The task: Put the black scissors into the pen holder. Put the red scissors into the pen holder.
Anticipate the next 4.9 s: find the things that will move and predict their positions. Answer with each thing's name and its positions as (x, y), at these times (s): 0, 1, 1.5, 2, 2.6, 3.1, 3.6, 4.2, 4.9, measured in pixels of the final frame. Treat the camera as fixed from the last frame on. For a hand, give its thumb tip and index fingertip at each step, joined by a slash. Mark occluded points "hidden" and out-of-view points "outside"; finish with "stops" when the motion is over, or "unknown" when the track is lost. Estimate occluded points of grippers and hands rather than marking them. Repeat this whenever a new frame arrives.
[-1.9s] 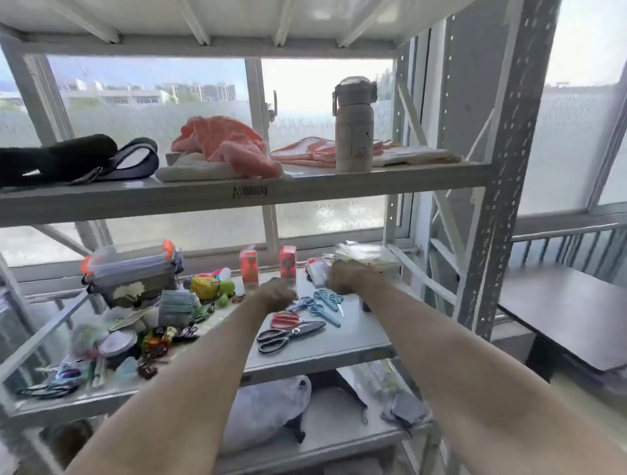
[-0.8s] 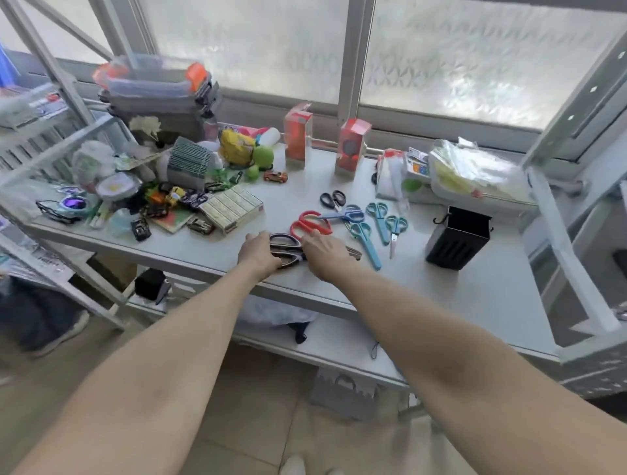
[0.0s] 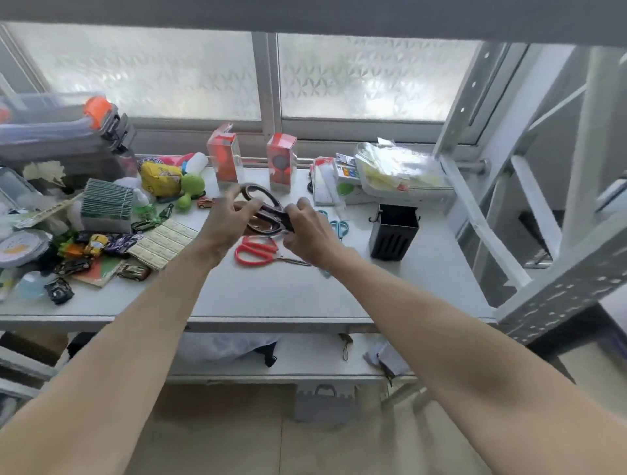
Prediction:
large black scissors: (271, 214) (395, 191) (388, 201) (389, 198) (387, 191) (387, 195) stops
red scissors: (263, 254) (263, 254) (263, 254) (263, 254) (263, 254) (263, 254) (263, 254) (263, 252) (449, 201)
left hand: (260, 200)/(261, 189) (388, 238)/(381, 205) (389, 239)/(386, 210) (393, 239)/(385, 215) (396, 239)/(382, 217) (377, 245)/(367, 221) (240, 247)/(228, 244) (250, 240)/(245, 244) (373, 237)/(358, 204)
right hand: (291, 233)/(293, 219) (386, 208)/(392, 199) (373, 210)/(391, 208) (383, 202)/(393, 209) (376, 192)/(392, 191) (399, 160)/(395, 169) (287, 254)/(285, 242) (269, 266)/(271, 238) (431, 193)/(439, 187)

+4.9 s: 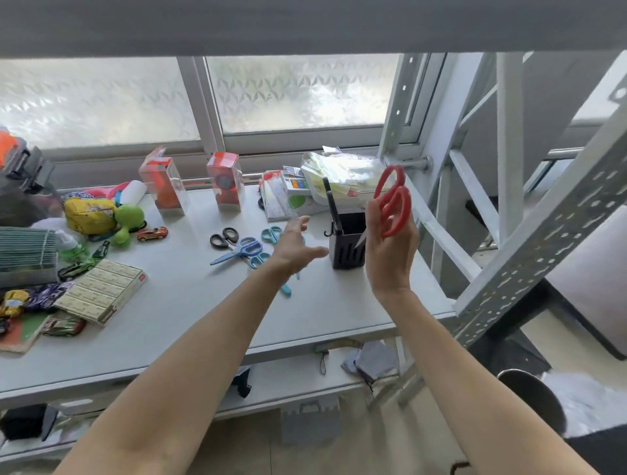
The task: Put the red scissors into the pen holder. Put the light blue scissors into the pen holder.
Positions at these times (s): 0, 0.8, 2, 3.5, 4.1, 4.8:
red scissors: (390, 208) (350, 205) (354, 216) stops
light blue sheathed scissors: (265, 265) (265, 265) (265, 265) (333, 259) (386, 184) (363, 218)
left hand: (326, 250)/(308, 218) (344, 246)/(338, 218) (322, 259)/(308, 228) (302, 273)/(291, 247) (348, 245)/(344, 231) (348, 246)/(346, 232)
right hand: (372, 202)/(379, 195) (340, 199)/(347, 210) (367, 195)/(353, 213) (330, 272)/(332, 247) (397, 174)/(394, 174) (365, 207)/(367, 226)

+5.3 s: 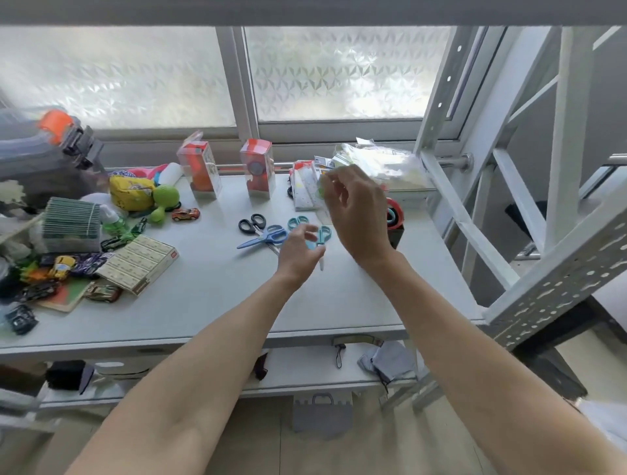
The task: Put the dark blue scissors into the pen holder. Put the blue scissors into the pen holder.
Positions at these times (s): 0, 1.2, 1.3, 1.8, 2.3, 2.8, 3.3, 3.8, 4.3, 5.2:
small dark-handled scissors: (255, 227) (247, 242) (246, 244) (257, 226) (348, 160) (448, 166) (394, 198) (394, 202) (389, 204) (375, 208)
blue scissors: (267, 237) (267, 237) (267, 237) (267, 237) (267, 237) (267, 237) (267, 237) (267, 237) (267, 237) (288, 257)
black slotted pen holder: (395, 234) (395, 234) (395, 234) (395, 234) (395, 234) (378, 244) (383, 245) (387, 243) (387, 235) (387, 235)
left hand: (322, 249)/(316, 233) (233, 249)/(233, 240) (234, 250)/(235, 244) (242, 217)/(241, 212) (295, 240)/(287, 226) (379, 242)/(372, 229) (380, 239)/(375, 229) (382, 239)/(373, 226) (314, 240)/(309, 227) (278, 252)/(284, 252)
right hand: (328, 174)/(328, 184) (263, 244)/(257, 245) (258, 248)/(257, 252) (262, 232)/(262, 229) (334, 164)/(341, 166) (434, 163)/(442, 162) (400, 186)/(393, 213) (397, 190)/(394, 218) (347, 186)/(343, 197) (299, 265)/(296, 250)

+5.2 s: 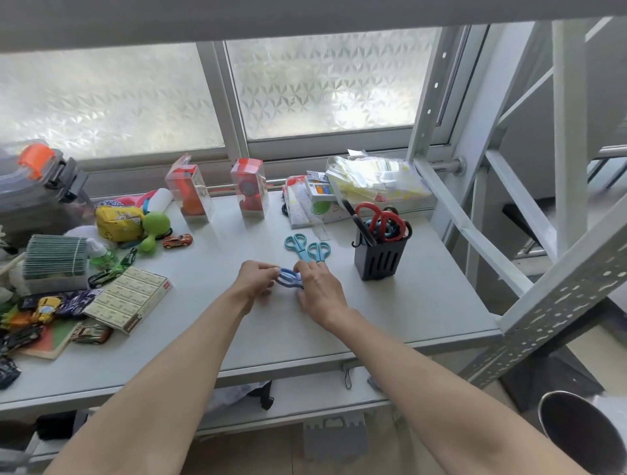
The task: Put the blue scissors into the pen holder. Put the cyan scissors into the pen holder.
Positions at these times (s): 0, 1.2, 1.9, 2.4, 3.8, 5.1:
blue scissors: (290, 279) (405, 202) (396, 228) stops
cyan scissors with bare blades: (319, 253) (319, 253) hidden hidden (344, 281) (399, 222)
black slotted pen holder: (379, 256) (392, 257) (374, 257) (374, 257) (374, 257) (386, 267)
left hand: (278, 274)/(285, 273) (386, 253)/(377, 236) (358, 262)/(342, 234) (271, 268)/(273, 250) (336, 252)/(331, 223) (386, 271)/(375, 249)
right hand: (302, 286)/(297, 270) (399, 200)/(399, 214) (407, 191)/(413, 199) (298, 235)/(295, 232) (357, 289)/(353, 283) (403, 212)/(402, 226)

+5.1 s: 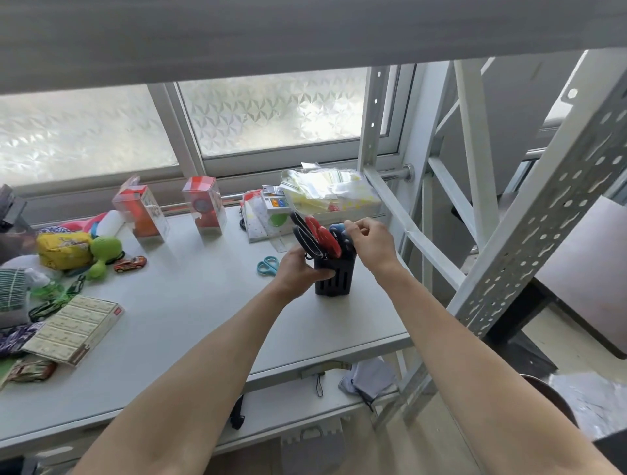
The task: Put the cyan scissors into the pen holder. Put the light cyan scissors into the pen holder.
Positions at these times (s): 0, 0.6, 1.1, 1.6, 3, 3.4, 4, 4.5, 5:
small dark-handled scissors: (328, 241) (328, 241) (328, 241) (328, 241) (328, 241) (328, 241) (330, 229) (338, 201) (338, 201)
light cyan sheathed scissors: (268, 266) (268, 266) (266, 280) (360, 269) (354, 232) (365, 240) stops
left hand: (335, 277)/(326, 258) (245, 273)/(244, 257) (255, 285)/(258, 274) (311, 279)/(296, 247) (335, 271)/(325, 252) (334, 272)/(325, 251) (352, 259)/(330, 247) (344, 258)/(329, 241) (339, 260)/(336, 247)
right hand: (346, 221)/(348, 233) (269, 283)/(267, 268) (284, 285)/(273, 271) (352, 274)/(359, 273) (347, 220)/(352, 246) (339, 231)/(344, 224) (337, 224)/(343, 224) (349, 190)/(355, 192) (348, 191)/(356, 195)

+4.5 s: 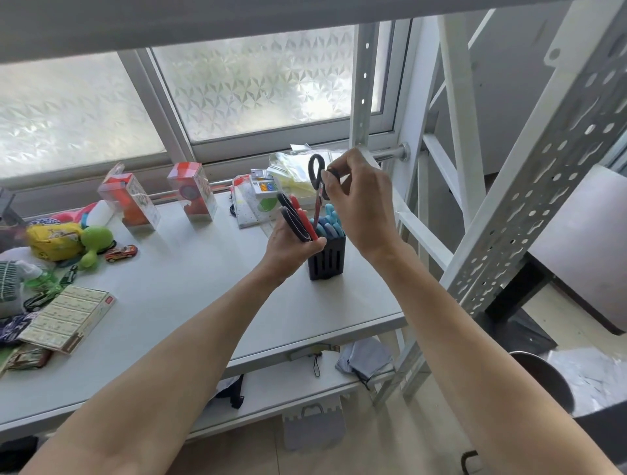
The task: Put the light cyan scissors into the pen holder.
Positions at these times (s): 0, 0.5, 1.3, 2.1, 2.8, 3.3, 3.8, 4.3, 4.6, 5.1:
small dark-handled scissors: (319, 183) (320, 182) (317, 222) (313, 220) hidden hidden hidden hidden hidden hidden
black slotted pen holder: (326, 258) (325, 259) (325, 259) (326, 258) (325, 259) (324, 259) (321, 257) (321, 256) (317, 253) (315, 249)
left hand: (328, 241)/(314, 224) (323, 244)/(321, 230) (334, 242)/(320, 228) (331, 243)/(315, 224) (323, 247)/(305, 217) (327, 252)/(309, 222) (331, 241)/(291, 207) (322, 238)/(300, 209) (310, 263)/(299, 239) (304, 258)/(298, 240)
right hand: (326, 170)/(333, 173) (326, 171)/(334, 176) (307, 211)/(317, 220) (336, 238)/(323, 208) (331, 245)/(323, 214) (331, 266)/(344, 215) (325, 271)/(328, 243) (327, 271)/(327, 243) (325, 267)/(324, 238) (335, 260)/(325, 238)

